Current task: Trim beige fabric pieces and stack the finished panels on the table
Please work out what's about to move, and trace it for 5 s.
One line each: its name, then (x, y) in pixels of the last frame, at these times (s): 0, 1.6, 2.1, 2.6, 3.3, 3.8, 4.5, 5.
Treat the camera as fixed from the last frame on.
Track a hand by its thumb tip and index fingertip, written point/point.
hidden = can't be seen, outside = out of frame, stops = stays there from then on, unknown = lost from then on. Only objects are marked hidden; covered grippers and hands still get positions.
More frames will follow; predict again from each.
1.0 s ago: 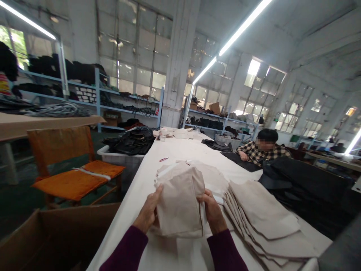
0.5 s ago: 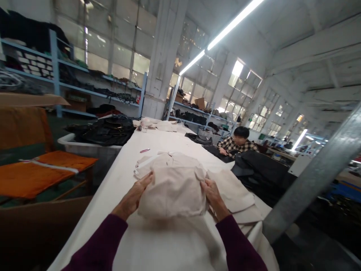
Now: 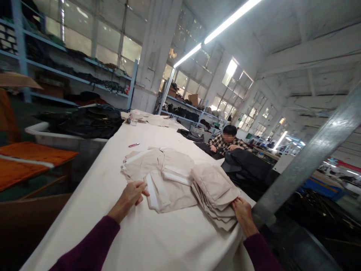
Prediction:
beige fabric pouch: (171, 193) (148, 186) (152, 183) (146, 189) (148, 186) (155, 178) (151, 178) (155, 171)
left hand: (149, 183)/(147, 191) (147, 182)/(146, 181) unknown
right hand: (237, 197)/(237, 198) (158, 181)/(153, 184) (162, 176)/(158, 180) (147, 187)/(148, 187) (159, 178)/(153, 177) (170, 164)/(158, 164) (143, 188)/(136, 189) unknown

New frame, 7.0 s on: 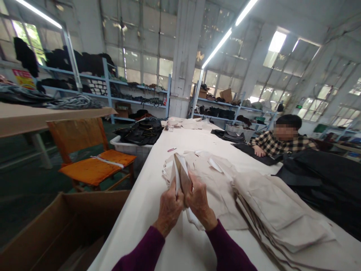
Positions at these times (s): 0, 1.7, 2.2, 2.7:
beige fabric pouch: (182, 183) (193, 192) (194, 187) (193, 185)
left hand: (179, 190)/(180, 181) (178, 188)/(179, 191) (159, 176)/(162, 181) (186, 195)/(189, 199)
right hand: (188, 182)/(184, 173) (210, 178)/(207, 180) (211, 181)/(211, 188) (209, 179)/(207, 184)

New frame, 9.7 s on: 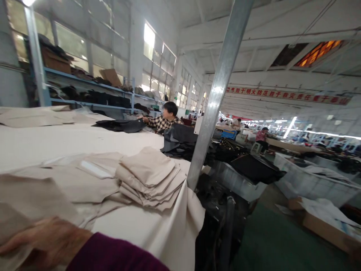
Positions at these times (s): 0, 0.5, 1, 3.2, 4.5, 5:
beige fabric pouch: hidden hidden outside outside (14, 209) outside

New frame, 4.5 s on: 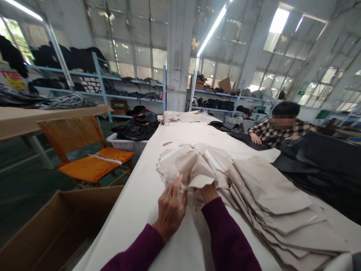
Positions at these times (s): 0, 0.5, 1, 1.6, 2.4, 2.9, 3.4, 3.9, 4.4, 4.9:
beige fabric pouch: (191, 170) (185, 167) (184, 170) (181, 165) (186, 167) (230, 151) (285, 186) (288, 190) stops
beige fabric piece with white strip: (214, 164) (214, 164) (214, 164) (214, 164) (214, 164) (214, 164) (214, 164) (208, 164) (196, 174) (183, 192)
left hand: (186, 194)/(184, 179) (177, 189)/(178, 179) (166, 180)/(167, 178) (171, 183)/(174, 185) (181, 192)/(183, 176) (187, 197)/(190, 185) (182, 199)/(186, 195) (181, 196)/(184, 199) (179, 186)/(180, 194) unknown

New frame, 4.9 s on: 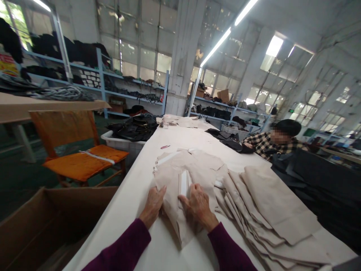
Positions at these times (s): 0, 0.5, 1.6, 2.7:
beige fabric piece with white strip: (180, 197) (176, 207) (167, 205) (174, 199)
right hand: (183, 193)/(189, 190) (183, 191)/(181, 195) (174, 201)/(172, 197) (179, 199)/(186, 180)

